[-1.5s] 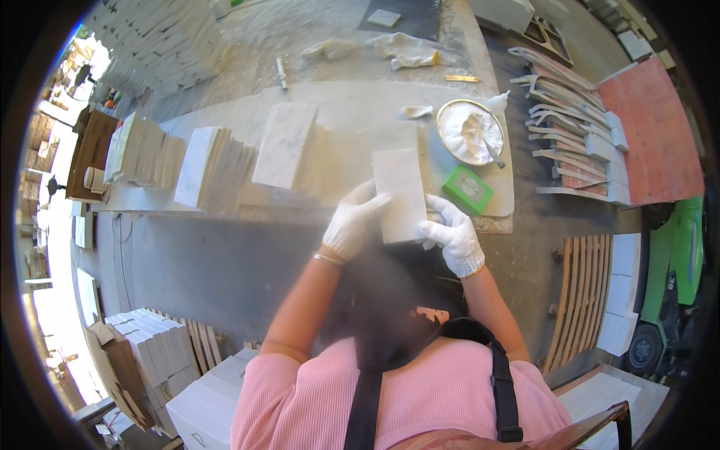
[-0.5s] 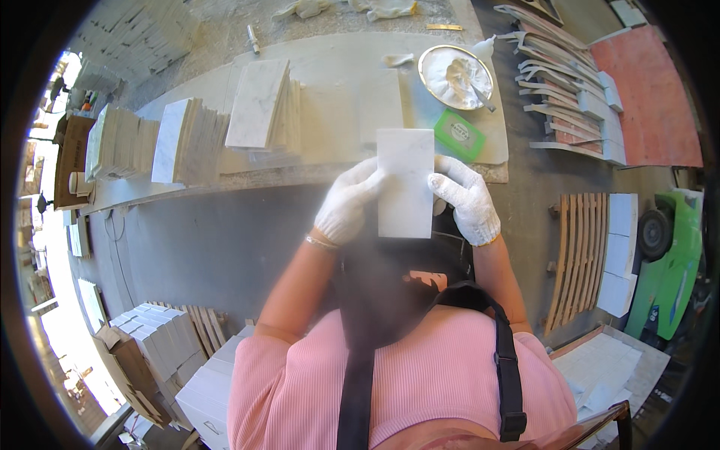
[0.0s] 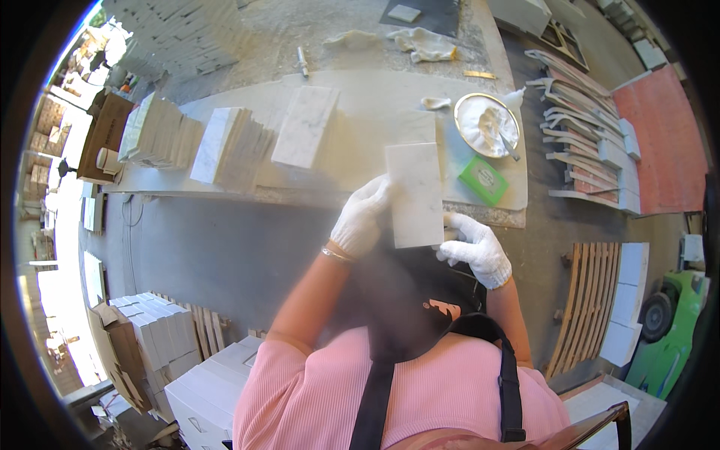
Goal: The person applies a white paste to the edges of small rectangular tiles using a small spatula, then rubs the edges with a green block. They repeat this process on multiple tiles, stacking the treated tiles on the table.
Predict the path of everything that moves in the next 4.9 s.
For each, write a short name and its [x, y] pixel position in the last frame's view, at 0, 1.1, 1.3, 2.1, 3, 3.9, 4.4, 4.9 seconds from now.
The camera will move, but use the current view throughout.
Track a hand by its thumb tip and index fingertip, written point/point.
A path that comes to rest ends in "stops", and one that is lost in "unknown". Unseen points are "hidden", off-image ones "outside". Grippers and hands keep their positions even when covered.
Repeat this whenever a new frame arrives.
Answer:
white marble tile: [414, 195] [303, 124] stops
white marble tile: [414, 129] [414, 129] [414, 129] [420, 148] [443, 218] [454, 228] [447, 211] [444, 209]
left hand: [388, 180]/[406, 177] [361, 174]/[357, 157] [401, 182]/[390, 163] [385, 158]/[397, 164] [423, 247]/[427, 211] [427, 259]/[439, 223] [421, 212]/[434, 204] [420, 208]/[431, 208]
right hand: [445, 247]/[436, 220] [433, 199]/[443, 176] [431, 200]/[440, 176] [440, 174]/[430, 171] [470, 171]/[478, 152] [488, 169]/[487, 148] [458, 226]/[449, 208] [462, 218]/[450, 201]

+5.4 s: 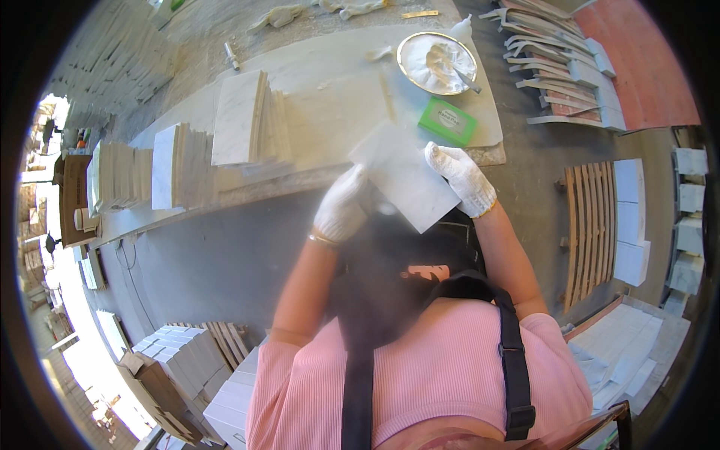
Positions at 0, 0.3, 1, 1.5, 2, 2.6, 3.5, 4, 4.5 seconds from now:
white marble tile: [405, 177] [400, 172] [231, 124] stops
white marble tile: [367, 103] [367, 103] [367, 103] [367, 103] [367, 103] [369, 110] [393, 178] [409, 190] [403, 173]
left hand: [363, 170]/[385, 156] [360, 174]/[378, 156] [206, 95]/[219, 93] [182, 119]/[192, 115] [361, 143]/[353, 129] [330, 126]/[342, 127] [379, 194]/[386, 164] [398, 212]/[404, 176] [388, 193]/[393, 158]
right hand: [433, 142]/[410, 157] [452, 128]/[411, 152] [455, 142]/[421, 168] [425, 147]/[411, 145] [406, 150]/[405, 136] [408, 124]/[403, 124] [414, 153]/[414, 125] [401, 122]/[408, 87] [410, 127]/[429, 81]

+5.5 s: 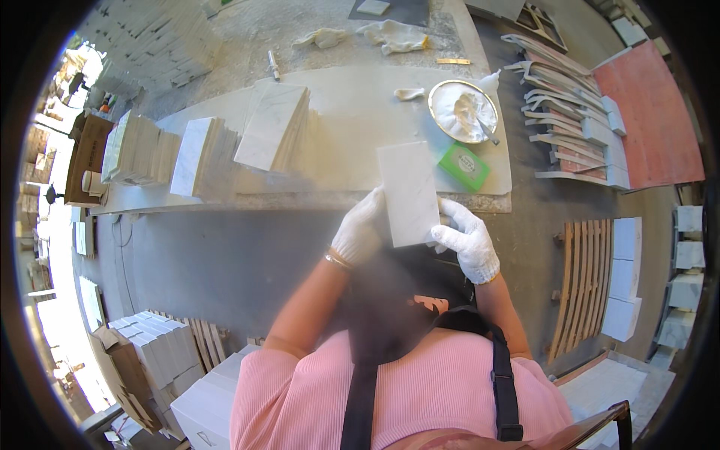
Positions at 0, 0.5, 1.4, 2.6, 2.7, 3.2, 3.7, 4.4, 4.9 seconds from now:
white marble tile: [408, 193] [424, 206] [430, 178] [438, 155] [438, 154] [439, 154] [438, 154] [437, 155] [435, 161]
small metal spatula: [488, 133] [488, 133] [487, 135] [478, 121] [477, 120] [470, 123] [467, 120] [484, 122] [487, 126]
left hand: [379, 190]/[404, 184] [412, 197]/[421, 190] [425, 167]/[428, 163] [436, 142]/[433, 147] [436, 142]/[433, 147] [434, 140]/[432, 147] stops
right hand: [435, 231]/[431, 201] [435, 249]/[433, 224] [477, 145]/[486, 132] [495, 129]/[487, 124] [494, 129]/[486, 123] [487, 136]/[481, 125] [486, 130]/[480, 121] [495, 129]/[493, 119] [490, 93]/[499, 85]

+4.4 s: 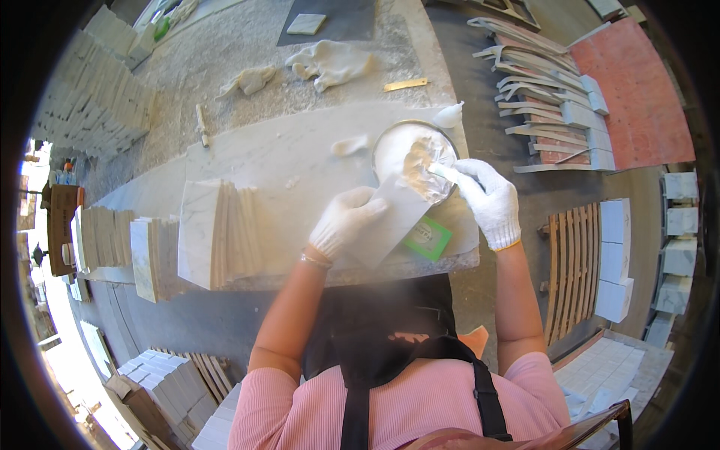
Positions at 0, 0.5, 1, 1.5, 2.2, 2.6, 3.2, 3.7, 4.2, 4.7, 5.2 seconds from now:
small metal spatula: [443, 172] [446, 177] [446, 177] [446, 177] [446, 177] [446, 177] [446, 177] [444, 176] [443, 174] [435, 183] [431, 187]
small white squeeze bottle: [448, 116] [453, 114] [475, 160] [452, 195] [449, 194] [459, 189] [446, 114] stops
right hand: [457, 177]/[456, 162] [452, 124]/[464, 106] [468, 175]/[467, 147] [448, 206]/[445, 190] [444, 207]/[441, 191] [456, 198]/[452, 179] [447, 125]/[446, 107] [458, 184]/[465, 164] [462, 179]/[459, 168] [453, 187]/[447, 174] [453, 192]/[447, 180]

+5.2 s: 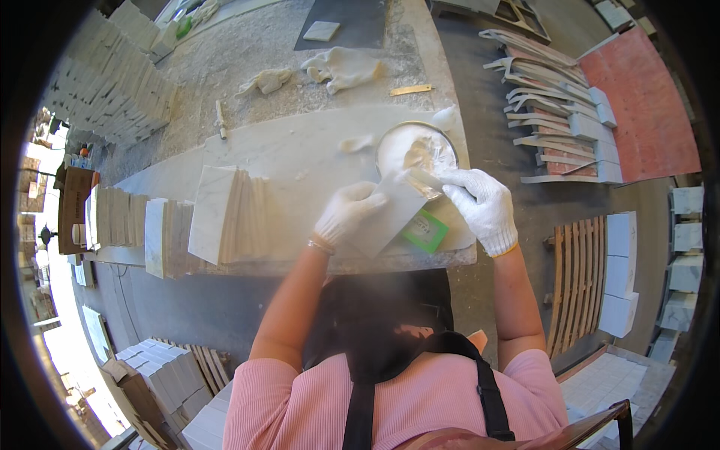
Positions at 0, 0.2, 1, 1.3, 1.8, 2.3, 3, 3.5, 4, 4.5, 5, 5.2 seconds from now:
white marble tile: [384, 215] [382, 216] [371, 145] [337, 215] [344, 224] [347, 225] [339, 228] [344, 237] stops
small metal spatula: [428, 180] [440, 176] [434, 174] [419, 206] [371, 223] [399, 217] [389, 230] [397, 231] [387, 223] [384, 222] [391, 239] [388, 229]
green rectangular box: [424, 231] [424, 231] [424, 231] [424, 231] [417, 223] [439, 208] stops
left hand: [385, 199]/[386, 196] [382, 199]/[383, 197] [375, 150]/[364, 135] [337, 208]/[335, 192] [340, 225]/[335, 199] [338, 251]/[343, 213] [341, 258]/[336, 204] [347, 265]/[341, 209] stops
right hand: [450, 187]/[445, 176] [457, 188]/[455, 176] [455, 197]/[450, 176] [443, 229]/[441, 217] [379, 240]/[375, 233] [411, 239]/[408, 234] [402, 251]/[395, 233] [407, 251]/[403, 225] [395, 240]/[390, 220] [390, 241]/[387, 222] [392, 258]/[392, 238] [392, 248]/[390, 229]

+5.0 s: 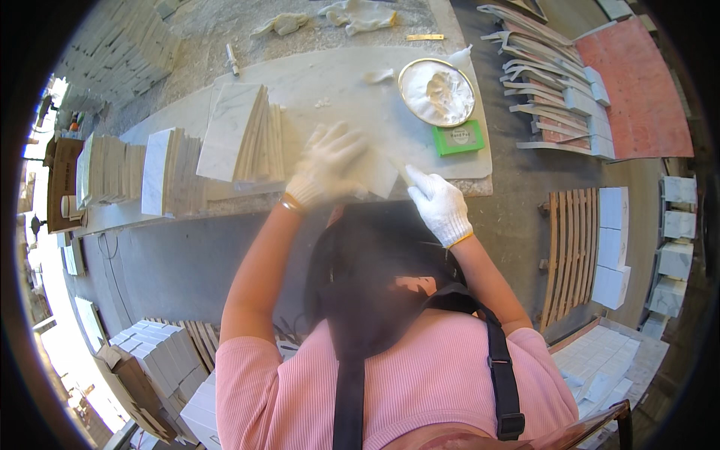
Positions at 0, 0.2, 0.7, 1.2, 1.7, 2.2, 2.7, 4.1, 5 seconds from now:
white marble tile: [363, 168] [363, 168] [366, 168] [365, 168] [364, 169] [364, 169] [367, 166] [339, 154] [346, 142]
small metal spatula: [406, 175] [403, 166] [391, 193] [393, 165] [389, 171] [394, 159] [418, 191] [431, 162] hidden
right hand: [411, 190]/[410, 170] [411, 179]/[408, 161] [404, 208]/[398, 189] [405, 178]/[400, 159] [404, 181]/[396, 163] [404, 175]/[396, 157] [428, 211]/[428, 185] [442, 173]/[436, 153] [356, 124]/[331, 117]

